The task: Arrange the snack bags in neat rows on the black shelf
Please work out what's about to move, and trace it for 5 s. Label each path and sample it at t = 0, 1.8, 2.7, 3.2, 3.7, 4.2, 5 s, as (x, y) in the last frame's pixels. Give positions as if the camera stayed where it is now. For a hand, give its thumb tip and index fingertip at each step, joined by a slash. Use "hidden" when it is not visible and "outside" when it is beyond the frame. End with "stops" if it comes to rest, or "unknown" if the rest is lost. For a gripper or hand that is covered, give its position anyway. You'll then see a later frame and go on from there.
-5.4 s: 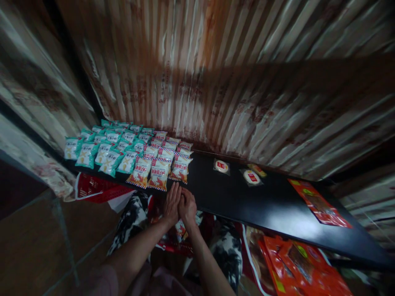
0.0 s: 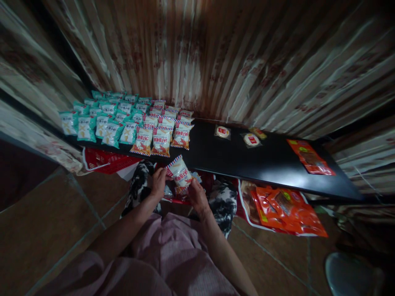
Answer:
white and orange snack bag with striped edges: (180, 174) (183, 171) (184, 170) (195, 166) (195, 166) (197, 161) (188, 162)
left hand: (167, 168)/(168, 173) (179, 162)/(179, 164) (176, 155)/(179, 161) (181, 162)/(180, 161) (188, 172)/(191, 164) (191, 166)/(190, 161) (189, 160)/(188, 160)

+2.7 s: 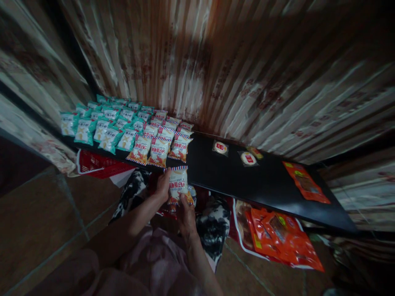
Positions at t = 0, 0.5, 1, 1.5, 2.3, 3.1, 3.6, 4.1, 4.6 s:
white and orange snack bag with striped edges: (178, 184) (190, 180) (191, 181) (193, 177) (183, 177) (180, 179) (180, 179) (185, 178) (187, 181)
left hand: (172, 167)/(174, 174) (176, 176)/(176, 174) (183, 186)/(186, 178) (186, 181)/(185, 176) (185, 175)/(184, 174) (178, 173)/(179, 173) (181, 175)/(181, 174) (186, 179)/(186, 176) (186, 179)/(184, 173)
right hand: (182, 194)/(180, 191) (192, 187)/(191, 186) (193, 186)/(190, 186) (191, 186)/(198, 181) (182, 199)/(185, 184) (188, 197)/(186, 189) (184, 195)/(181, 186) (182, 194)/(188, 184) (184, 192)/(192, 183)

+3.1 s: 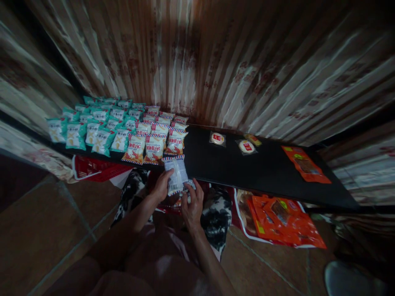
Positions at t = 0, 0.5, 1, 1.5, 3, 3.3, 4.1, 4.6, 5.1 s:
white and orange snack bag with striped edges: (177, 175) (177, 175) (182, 173) (185, 176) (182, 174) (181, 172) (178, 164) (178, 164) (181, 158)
left hand: (174, 170)/(176, 169) (177, 171)/(178, 170) (183, 175)/(183, 172) (183, 175)/(181, 169) (177, 178)/(175, 174) (177, 182)/(175, 173) (171, 175)/(170, 166) (170, 175)/(169, 166) (170, 171)/(170, 162)
right hand: (186, 192)/(184, 184) (182, 191)/(178, 182) (180, 190)/(185, 180) (182, 188)/(190, 178) (186, 183)/(187, 178) (185, 181)/(186, 175) (177, 175)/(178, 171) (177, 173)/(178, 170) (181, 165)/(181, 164)

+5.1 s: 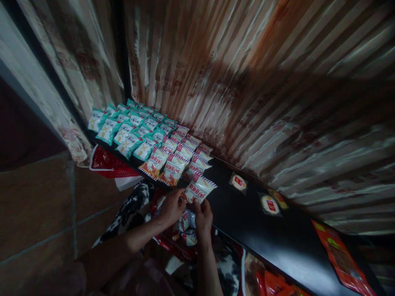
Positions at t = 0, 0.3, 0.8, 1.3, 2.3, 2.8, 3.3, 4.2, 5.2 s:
white and orange snack bag with striped edges: (199, 191) (198, 186) (197, 182) (196, 180) (197, 178) (197, 177) (196, 176) (197, 178) (195, 180)
left hand: (183, 200)/(185, 191) (183, 200)/(187, 187) (184, 199)/(187, 186) (182, 196)/(186, 185) (189, 187)/(194, 176) (188, 187)/(194, 178) (189, 188)/(193, 177) (191, 189)/(195, 177) (193, 191)/(198, 179)
right hand: (197, 199)/(196, 197) (197, 195)/(197, 191) (197, 190)/(196, 186) (196, 189)/(197, 184) (195, 188)/(199, 182) (198, 182)/(201, 176) (198, 182)/(200, 179) (199, 183)/(203, 180) (215, 175)/(211, 170)

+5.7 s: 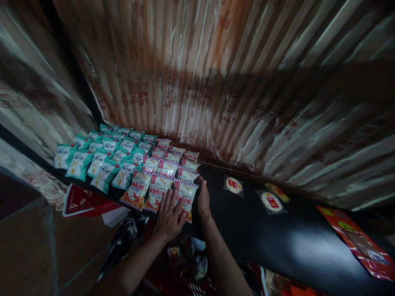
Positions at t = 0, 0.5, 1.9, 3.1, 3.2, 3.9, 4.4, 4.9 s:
left hand: (184, 212)/(185, 197) (184, 212)/(185, 197) (183, 213)/(184, 197) (183, 213)/(185, 198) (184, 214)/(185, 199) (170, 228)/(175, 214) (174, 237)/(178, 219) (174, 232)/(179, 215)
right hand: (205, 182)/(198, 176) (206, 169)/(198, 167) (214, 195)/(204, 189) (189, 214)/(190, 205) (190, 214)/(191, 205) (187, 216)/(193, 204) (192, 229)/(196, 215) (188, 225)/(187, 213)

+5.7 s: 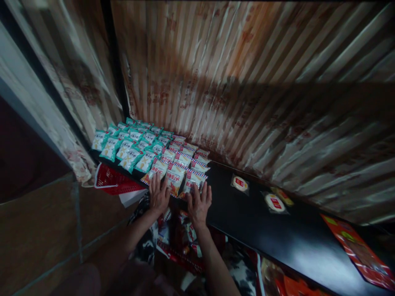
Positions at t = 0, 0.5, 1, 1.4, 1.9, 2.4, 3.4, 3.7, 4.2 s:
left hand: (169, 189)/(168, 176) (177, 190)/(175, 176) (175, 188)/(173, 174) (163, 178)/(157, 167) (158, 176)/(153, 164) (161, 172)/(156, 162) (165, 172)/(159, 161) (166, 173)/(163, 162) (166, 173)/(162, 163)

